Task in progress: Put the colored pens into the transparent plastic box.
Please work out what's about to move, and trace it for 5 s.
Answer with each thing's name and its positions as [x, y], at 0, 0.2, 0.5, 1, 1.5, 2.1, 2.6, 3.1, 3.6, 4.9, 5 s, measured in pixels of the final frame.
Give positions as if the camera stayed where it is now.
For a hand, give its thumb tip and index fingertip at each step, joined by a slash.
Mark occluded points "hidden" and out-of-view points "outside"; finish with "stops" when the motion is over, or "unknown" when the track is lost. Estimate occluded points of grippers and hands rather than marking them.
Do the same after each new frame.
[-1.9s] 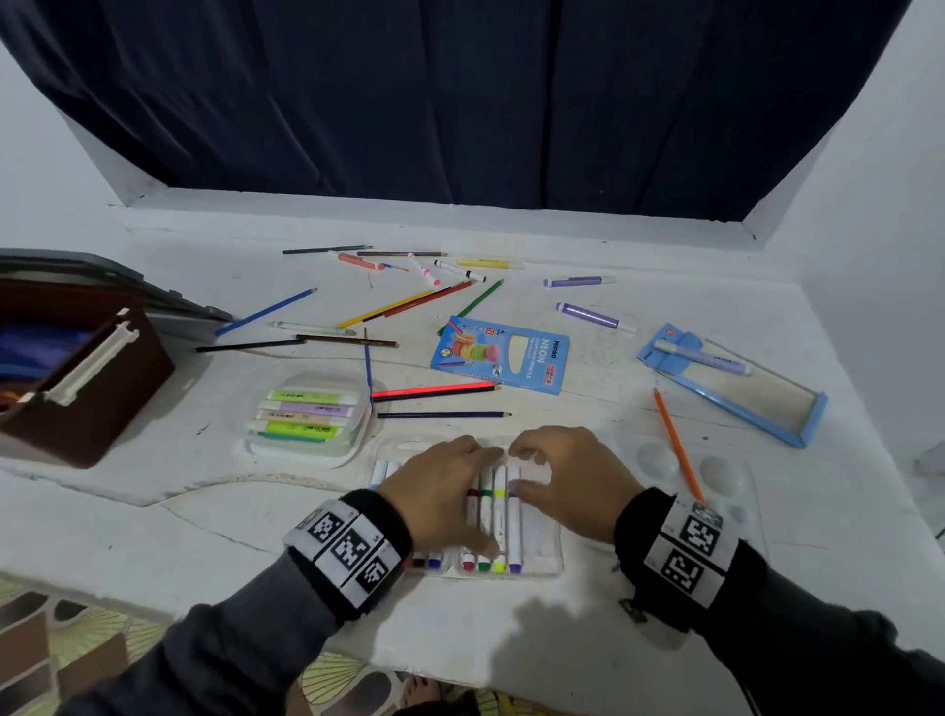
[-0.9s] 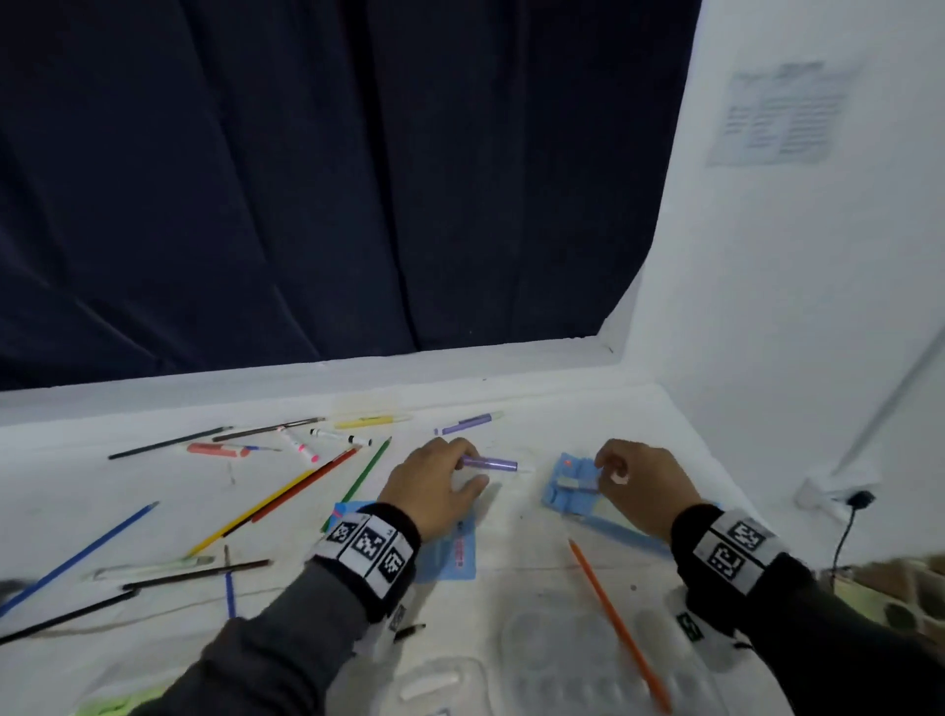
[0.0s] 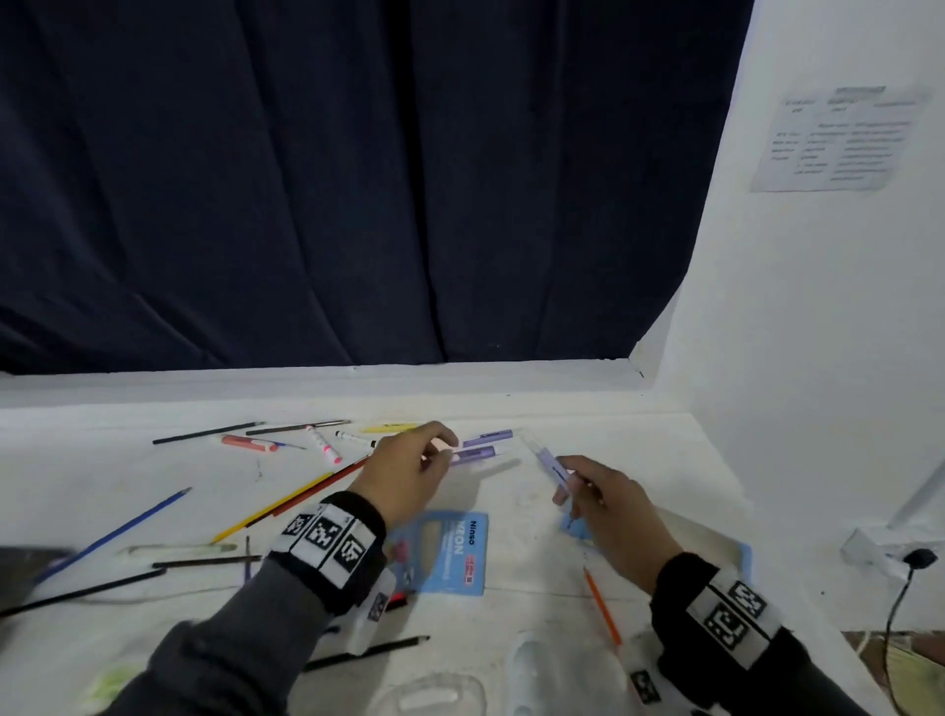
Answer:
dark purple highlighter: [470, 455] [378, 488] [154, 671] outside [80, 712] [121, 696] stops
pale lavender highlighter: [552, 466] [483, 494] [360, 591] [187, 656] [143, 660] [141, 675] stops
coral red highlighter: [247, 443] [247, 443] [247, 443] [247, 443] [247, 443] [247, 443] [247, 443] [247, 443] [248, 452] outside outside
pale yellow highlighter: [388, 428] [388, 428] [388, 428] [388, 428] [388, 428] [388, 428] [388, 428] [388, 428] [383, 431] [159, 671] [155, 679]
left hand: [447, 448]/[457, 449] [330, 488]/[344, 497] outside/[101, 702] outside outside/[61, 698] [93, 688]/[104, 670] [70, 621]/[87, 599] [225, 440]/[229, 419] [243, 451]/[254, 438] outside outside
right hand: [574, 473]/[551, 478] [509, 498]/[480, 491] [391, 620]/[358, 593] [218, 657]/[196, 648] [165, 654]/[150, 648] [166, 667]/[156, 668] [155, 613]/[142, 596] [348, 421]/[348, 416] [399, 433]/[393, 426] [202, 649]/[201, 644] [195, 666]/[190, 660]

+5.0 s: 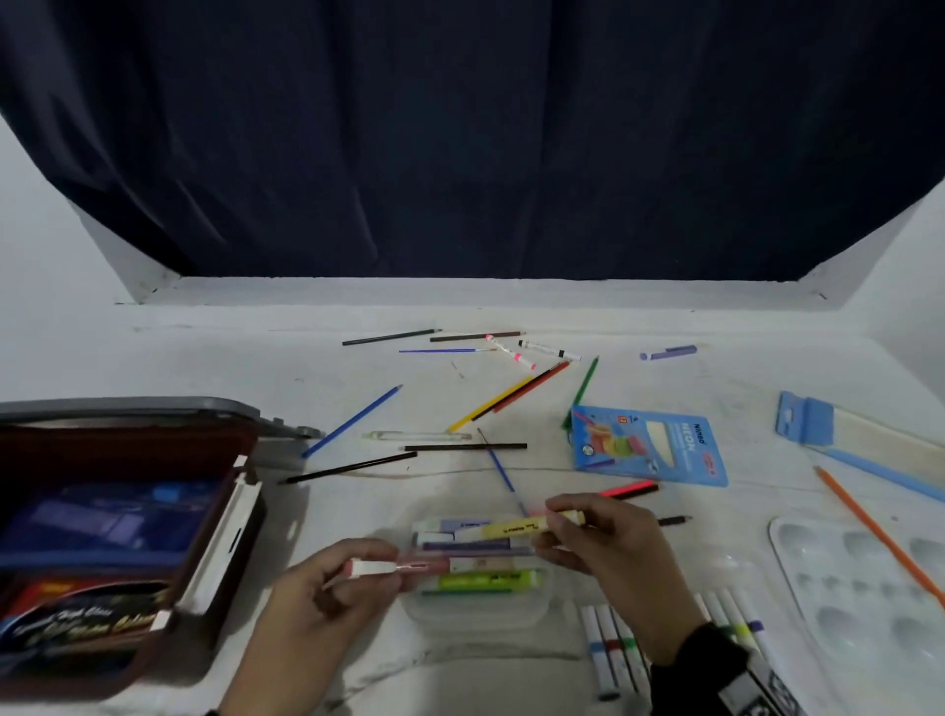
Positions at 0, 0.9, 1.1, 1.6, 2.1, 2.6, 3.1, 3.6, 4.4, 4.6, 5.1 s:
coral red highlighter: [416, 565] [475, 568] stops
pale yellow highlighter: [517, 527] [483, 549] [483, 550] [473, 551] stops
white marker with pink ends: [511, 351] [511, 351] [511, 351] [511, 351] [521, 362] [547, 341] [593, 305] [706, 541] [762, 650] [756, 647] [751, 649]
white marker with black ends: [546, 348] [546, 348] [546, 348] [546, 348] [546, 348] [553, 351] [676, 357] [808, 565] [774, 641] [774, 641] [766, 646]
thin blue paintbrush: [443, 350] [443, 350] [443, 350] [443, 350] [443, 350] [434, 343] [400, 375] stops
left hand: [411, 591]/[400, 566] [452, 582]/[445, 565] [457, 582]/[451, 562] [500, 387]/[493, 369] [519, 359]/[525, 345] [516, 359]/[521, 353] [603, 311]/[594, 307] [738, 519]/[728, 468] [802, 634]/[770, 580] [801, 642]/[749, 560] [800, 686]/[752, 584]
right hand: [554, 518]/[546, 513] [501, 537]/[490, 529] [505, 537]/[493, 534] [549, 413]/[550, 406] [570, 345]/[568, 334] [582, 351]/[577, 348] [694, 325]/[693, 288] [815, 512]/[804, 497] [791, 589]/[784, 586] [796, 595]/[775, 578] [820, 679]/[769, 592]

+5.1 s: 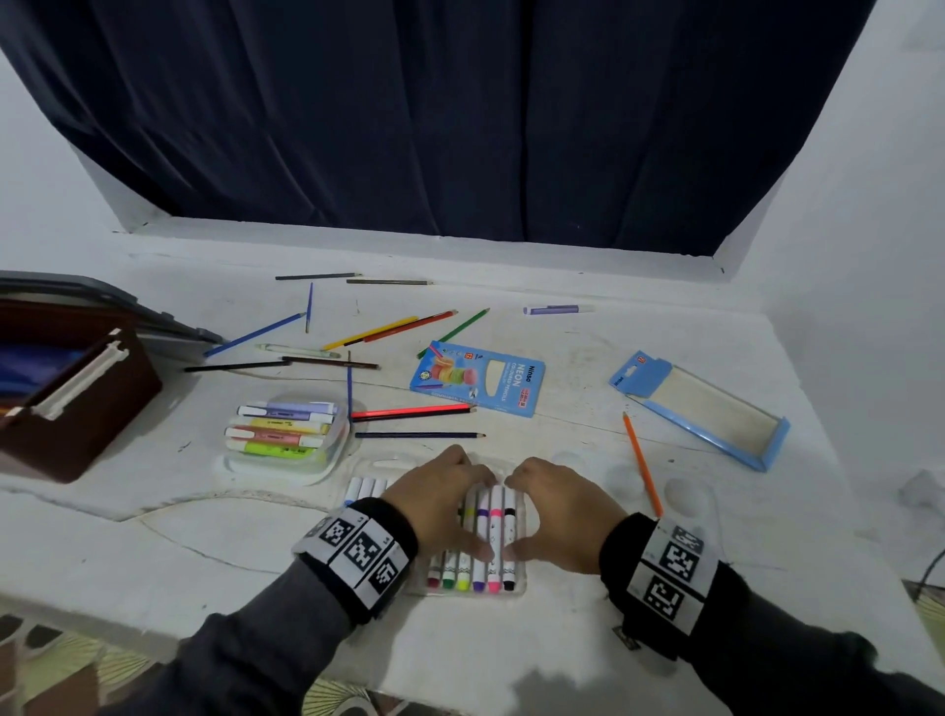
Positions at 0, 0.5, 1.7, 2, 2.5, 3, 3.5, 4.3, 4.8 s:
clear hinged marker case: [461, 539] [461, 539] [434, 517] [425, 499] [433, 502] [443, 506] [455, 514] [296, 399] [121, 376]
left hand: [489, 554]/[496, 483] [489, 552]/[495, 482] [342, 516]/[336, 493] [357, 503]/[390, 470] [390, 561]/[395, 500] [380, 552]/[409, 476] [373, 541]/[409, 483] [22, 373]/[42, 329] outside
right hand: [496, 547]/[502, 488] [495, 548]/[500, 484] [486, 558]/[488, 473] [462, 559]/[474, 512] [457, 520]/[452, 480] [437, 533]/[435, 447] [419, 543]/[433, 440] [178, 460]/[176, 340] outside/[5, 317]

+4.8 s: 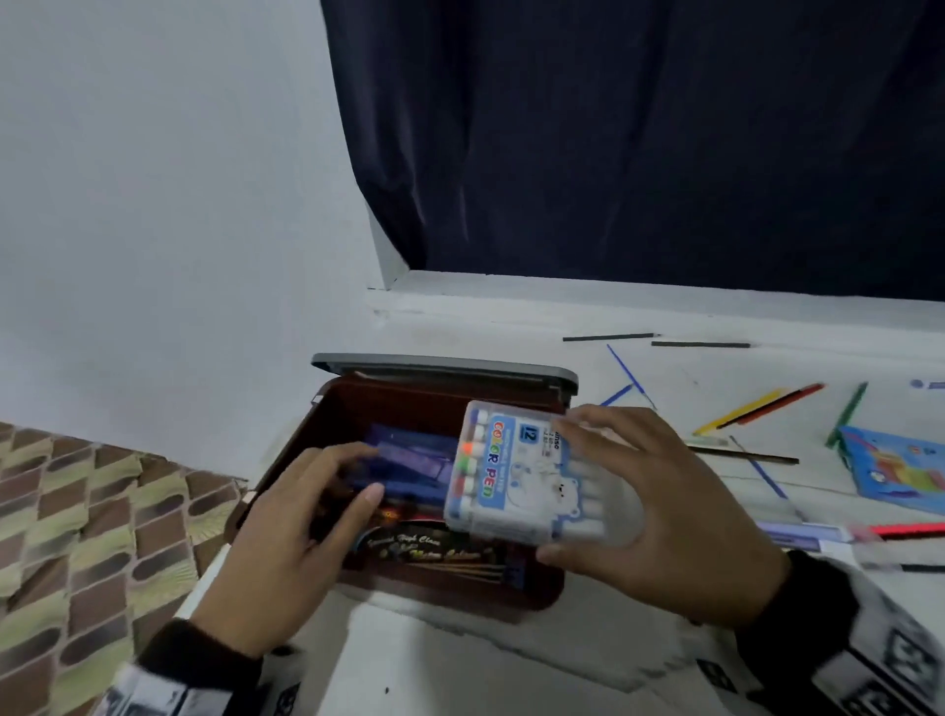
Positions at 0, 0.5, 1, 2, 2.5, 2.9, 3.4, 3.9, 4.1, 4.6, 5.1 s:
clear hinged marker case: [534, 478] [541, 477] [554, 469] [408, 481] [422, 502] [442, 512] [386, 509] [371, 498] [374, 497] [353, 487] [353, 487]
transparent plastic tub: [809, 543] [809, 543] [809, 543] [809, 543] [809, 543] [809, 543] [809, 543] [809, 543] [809, 543] [809, 543] [798, 576]
dark blue plastic pouch: [406, 462] [414, 465] [475, 486] [464, 515] [457, 533] stops
left hand: [378, 486]/[384, 458] [385, 474]/[407, 435] [434, 494]/[463, 443] [297, 454]/[321, 429] [311, 451]/[332, 425] [311, 451]/[331, 432] [304, 448]/[322, 429] [318, 457]/[335, 434] [366, 455]/[384, 424] [734, 545]/[724, 538] [804, 557]/[774, 535]
right hand: [544, 572]/[551, 433] [501, 518]/[529, 434] [546, 501]/[556, 451] [370, 517]/[376, 424] [427, 504]/[370, 440] [450, 502]/[405, 438] [390, 462]/[354, 432] [393, 446]/[401, 414] [449, 465]/[461, 454] [818, 579]/[834, 571] outside

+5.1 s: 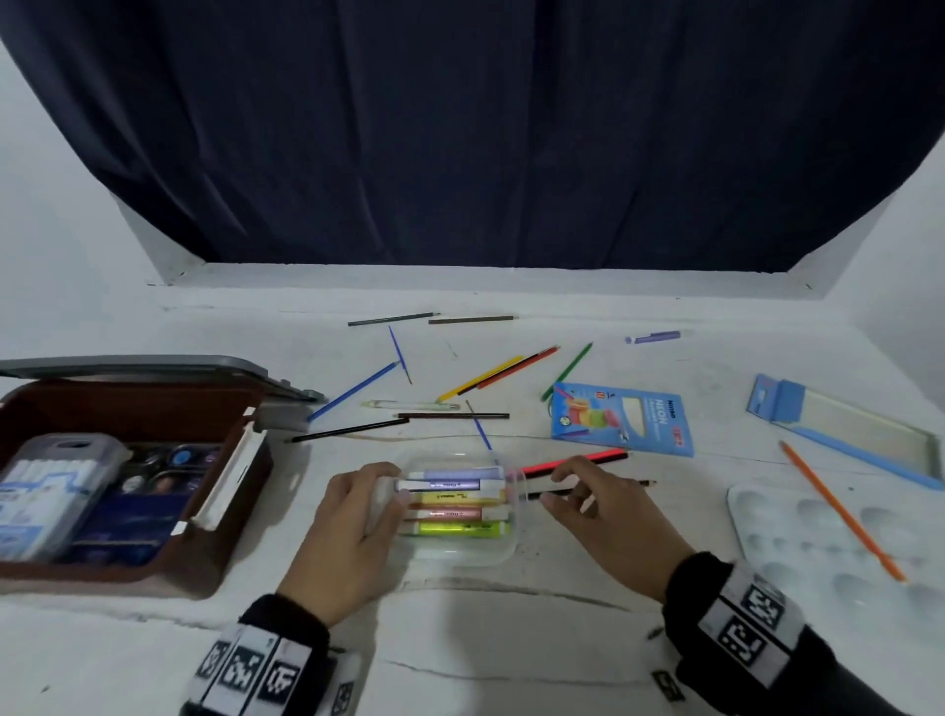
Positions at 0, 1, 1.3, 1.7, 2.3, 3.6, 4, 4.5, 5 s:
transparent plastic tub: [455, 512] [552, 550] [592, 545] [600, 546] [599, 537] [586, 547] [587, 545] [582, 547] [611, 528]
purple highlighter: [657, 337] [657, 337] [657, 337] hidden hidden [626, 544] [614, 554] [636, 550] [636, 550]
left hand: [407, 495]/[409, 481] [495, 497]/[506, 480] [555, 487]/[551, 479] [559, 471]/[555, 478] [553, 452]/[553, 465] [564, 542]/[551, 487] [551, 533]/[547, 485] [504, 538]/[523, 527] [449, 461]/[460, 436]
right hand: [542, 494]/[551, 489] [607, 499]/[594, 494] [643, 468]/[650, 477] [658, 360]/[648, 347] [635, 348]/[622, 340] [643, 553]/[634, 538] [627, 564]/[616, 559] [652, 513]/[652, 495] [681, 509]/[676, 509]

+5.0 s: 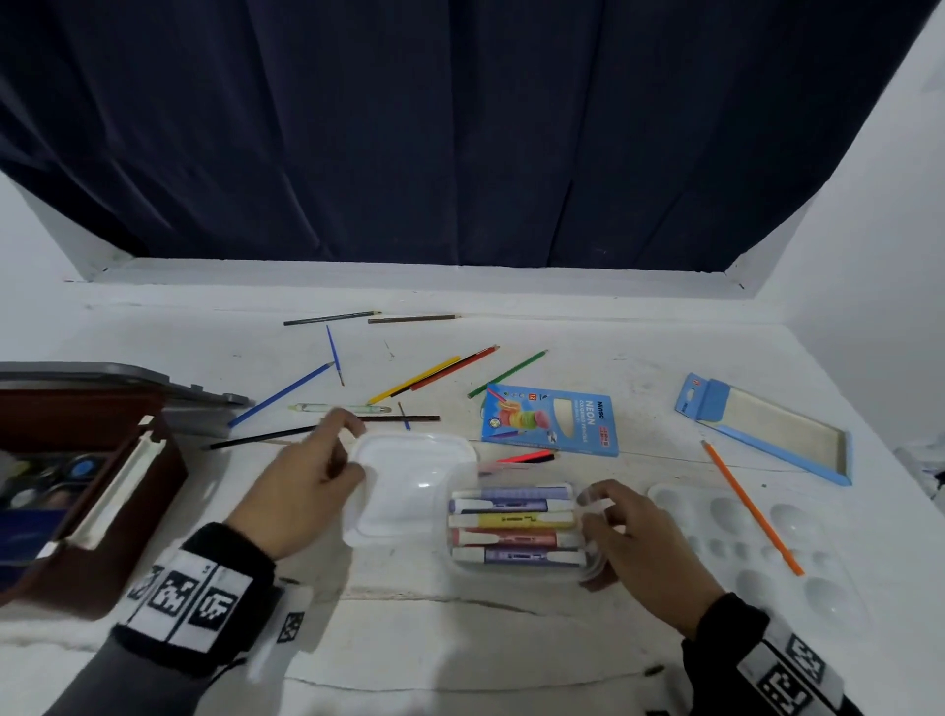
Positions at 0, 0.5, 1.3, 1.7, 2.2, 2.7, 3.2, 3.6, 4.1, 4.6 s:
transparent plastic tub: [521, 531] [417, 572] [395, 558] [393, 559] [377, 562] [372, 563] [376, 562] [353, 561] [197, 507] outside
white plastic lid: [412, 486] [380, 503] [396, 547] [394, 544] [379, 547] [375, 550] [377, 549] [353, 548] [200, 492] outside
left hand: [356, 469]/[364, 443] [299, 493]/[311, 465] [339, 529]/[352, 497] [328, 542]/[338, 513] [310, 567]/[325, 510] [311, 573]/[312, 520] [308, 566]/[320, 509] [306, 584]/[307, 526] outside/[19, 522] outside
right hand: [586, 512]/[581, 512] [479, 523]/[470, 527] [423, 543]/[433, 495] [433, 543]/[442, 492] [425, 549]/[427, 493] [424, 556]/[428, 506] [398, 560]/[416, 459] [359, 630]/[361, 484] [195, 593]/[221, 428] outside

